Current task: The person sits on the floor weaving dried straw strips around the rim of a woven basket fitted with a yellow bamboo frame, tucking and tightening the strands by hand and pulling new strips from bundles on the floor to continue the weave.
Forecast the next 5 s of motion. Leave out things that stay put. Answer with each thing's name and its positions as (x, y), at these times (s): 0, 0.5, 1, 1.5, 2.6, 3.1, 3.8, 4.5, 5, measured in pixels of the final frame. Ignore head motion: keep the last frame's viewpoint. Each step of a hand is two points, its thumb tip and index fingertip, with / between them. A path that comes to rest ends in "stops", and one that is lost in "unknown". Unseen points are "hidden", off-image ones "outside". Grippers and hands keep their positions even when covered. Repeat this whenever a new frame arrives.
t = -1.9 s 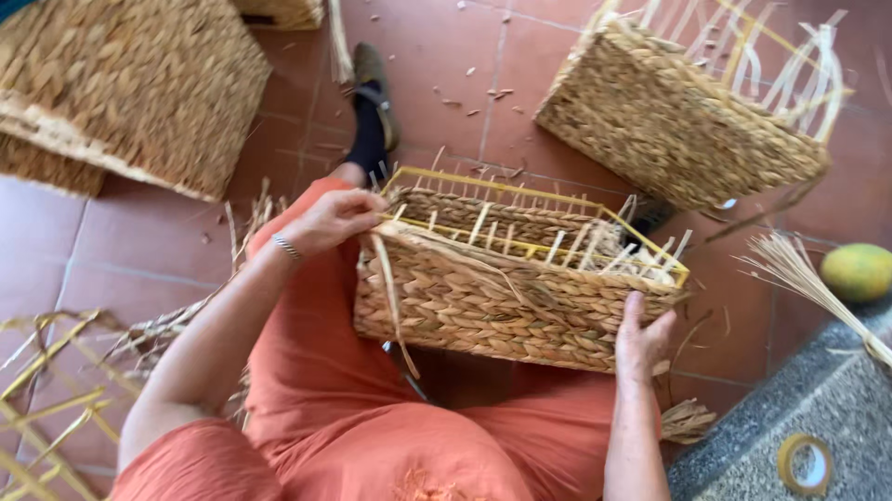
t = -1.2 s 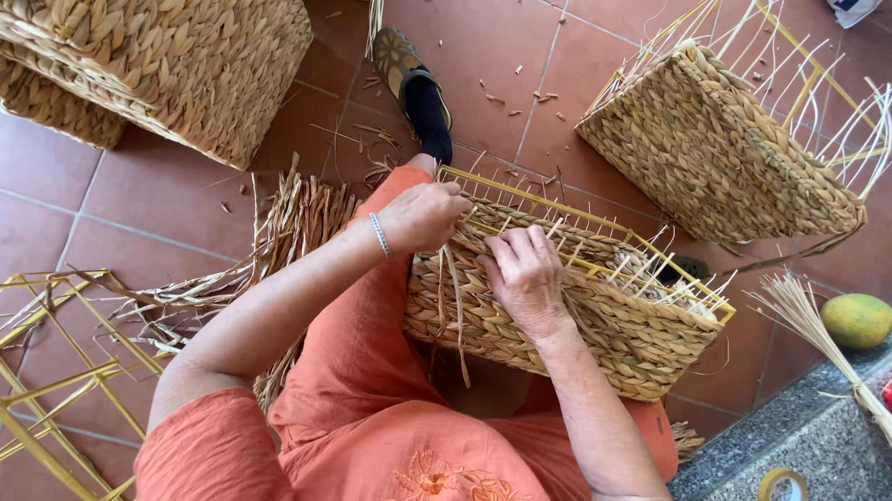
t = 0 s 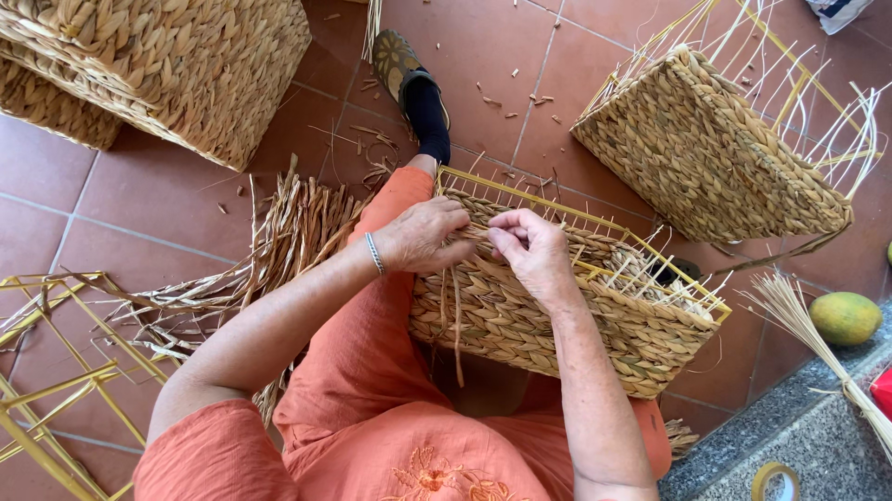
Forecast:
left hand: (469, 246)/(466, 230) (443, 245)/(452, 237) (469, 217)/(480, 205) (465, 231)/(467, 225) (472, 247)/(471, 245) (470, 254)/(479, 245) (478, 233)/(486, 221) (478, 270)/(511, 247) (492, 266)/(504, 250)
right hand: (492, 232)/(490, 223) (477, 243)/(497, 250) (464, 265)/(494, 268) (479, 269)/(493, 262) (504, 256)/(513, 250) (500, 259)/(520, 265) (551, 281)/(567, 290) (523, 281)/(528, 270) (520, 265)/(540, 263)

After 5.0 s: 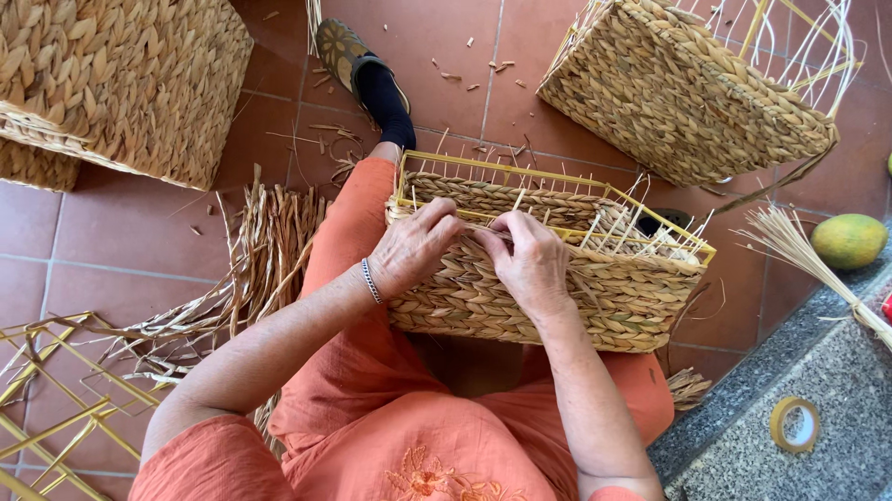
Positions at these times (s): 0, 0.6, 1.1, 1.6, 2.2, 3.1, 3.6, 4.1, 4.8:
dried straw strip: hidden hidden hidden hidden hidden hidden (309, 234) (352, 203) (531, 302)
left hand: (451, 242)/(458, 223) (458, 214)/(465, 193) (476, 221)/(488, 214) (469, 259)/(492, 204) (461, 250)/(469, 242) (265, 226)/(266, 223) (288, 260)/(278, 255) (307, 278)/(310, 262) (521, 312)/(529, 318)
right hand: (479, 236)/(498, 231) (511, 248)/(527, 253) (488, 257)/(494, 252) (495, 223)/(496, 217) (495, 233)/(521, 239) (579, 247)/(592, 250) (562, 236)/(570, 237) (409, 289)/(397, 273) (580, 280)/(546, 254)

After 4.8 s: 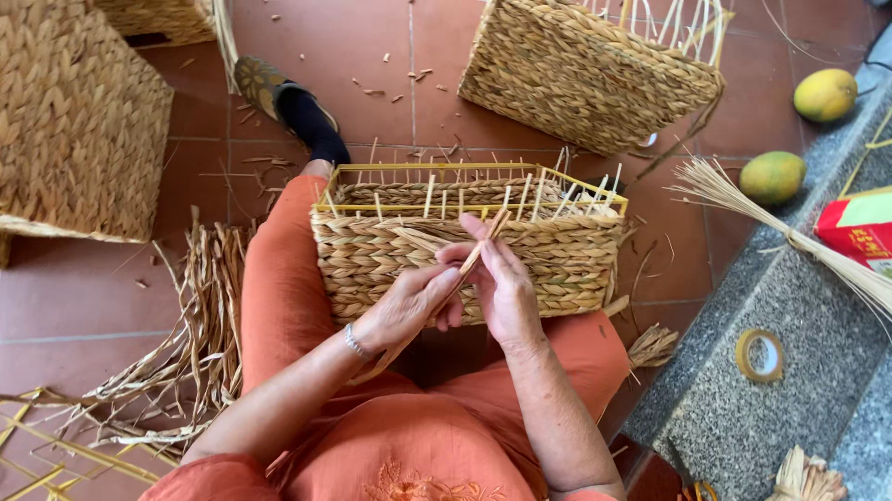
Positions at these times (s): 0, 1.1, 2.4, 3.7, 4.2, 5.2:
dried straw strip: (463, 271) hidden (563, 260) (580, 266) (584, 274) (581, 288)
left hand: (455, 283)/(467, 289) (403, 270)/(405, 255) (402, 213)/(408, 193) (432, 236)/(427, 219) (410, 240)/(414, 231) (431, 219)/(438, 211)

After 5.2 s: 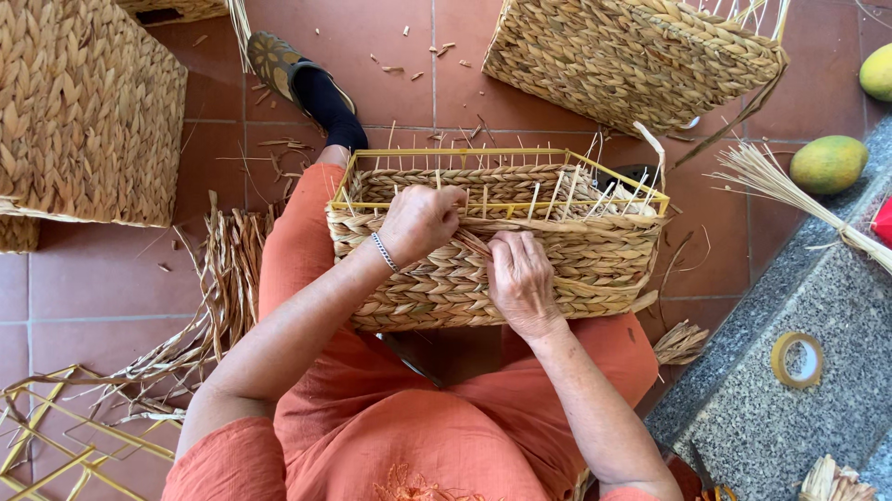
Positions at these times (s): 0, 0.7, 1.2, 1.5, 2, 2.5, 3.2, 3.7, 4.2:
dried straw strip: (613, 289) (608, 261) (615, 267) (616, 264) (653, 274) (598, 258) (612, 280) (607, 297) (518, 262)
left hand: (453, 210)/(461, 202) (462, 254)/(468, 225) (458, 230)/(456, 219) (459, 221)/(455, 214) (457, 214)/(464, 200) (469, 218)/(483, 206) (485, 250)/(481, 227) (468, 245)/(473, 237) (474, 177)/(468, 164)
right hand: (495, 252)/(493, 244) (468, 221)/(471, 213) (479, 223)/(494, 215) (480, 226)/(502, 229) (533, 249)/(557, 234) (488, 247)/(494, 240) (483, 226)/(486, 220) (495, 215)/(515, 217) (508, 228)/(534, 238)

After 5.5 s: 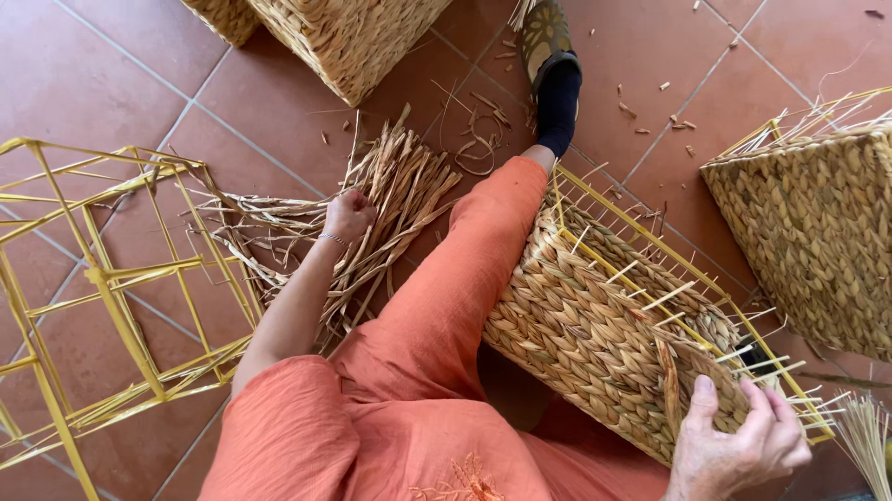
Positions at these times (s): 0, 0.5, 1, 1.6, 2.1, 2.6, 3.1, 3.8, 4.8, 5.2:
woven straw basket with yellow rim frame: (644, 320) (644, 320) (644, 320) (623, 358) (613, 351) (601, 342) (595, 341) (591, 343) (624, 370) (608, 358)
dried straw strip: (672, 390) (672, 390) (672, 390) (668, 487) (655, 481) (624, 403) (618, 433) (693, 483) (712, 306) (693, 297)
dried straw strip: (374, 188) (521, 348) outside outside outside (770, 488) (742, 485) (786, 493) outside outside
left hand: (385, 203)/(377, 198) (489, 329)/(496, 327) (608, 362)/(631, 345) (604, 359)/(614, 358) (613, 340)/(626, 340) (633, 316)/(639, 314) (621, 323)/(626, 319) (623, 329)/(623, 321) (669, 315)/(642, 320) (610, 337)/(620, 342)
right hand: (703, 391)/(734, 400) (598, 360)/(594, 328) outside (659, 372)/(677, 381) (640, 363)/(660, 370) (625, 430)/(665, 430) outside outside (639, 384)/(662, 381) (636, 380)/(655, 378)

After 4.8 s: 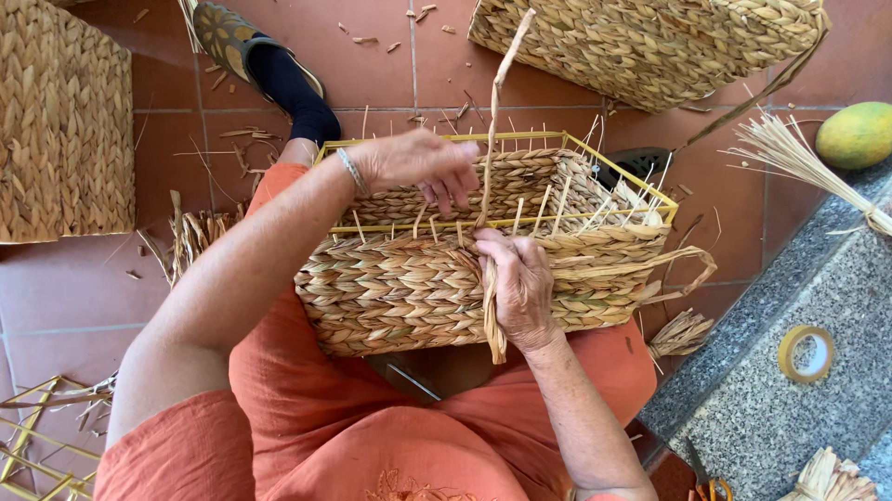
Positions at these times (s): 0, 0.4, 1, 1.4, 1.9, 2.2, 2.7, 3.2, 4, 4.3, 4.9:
dried straw strip: (493, 139) (495, 139) (394, 182) (448, 219) (491, 184) (493, 185) (498, 193) stops
dried straw strip: (634, 266) (629, 257) (620, 253) (616, 256) (613, 273) (609, 276) (606, 290) stops
left hand: (470, 177)/(467, 195) (465, 229)/(480, 226) (328, 101)/(314, 92) (457, 196)/(414, 226) (483, 219)/(470, 229) (484, 218)/(472, 229) (470, 162)/(457, 159) (467, 290)/(472, 270) (472, 244)/(480, 231) (440, 193)/(427, 191) (473, 253)/(485, 216)
right hand: (482, 257)/(483, 242) (479, 256)/(479, 244) (473, 267)/(482, 249) (472, 275)/(496, 259) (499, 295)/(489, 296) (505, 274)/(499, 287) (490, 299)/(492, 297) (482, 295)/(483, 296) (489, 282)/(481, 281) (471, 301)/(471, 296) (475, 298)/(476, 293)

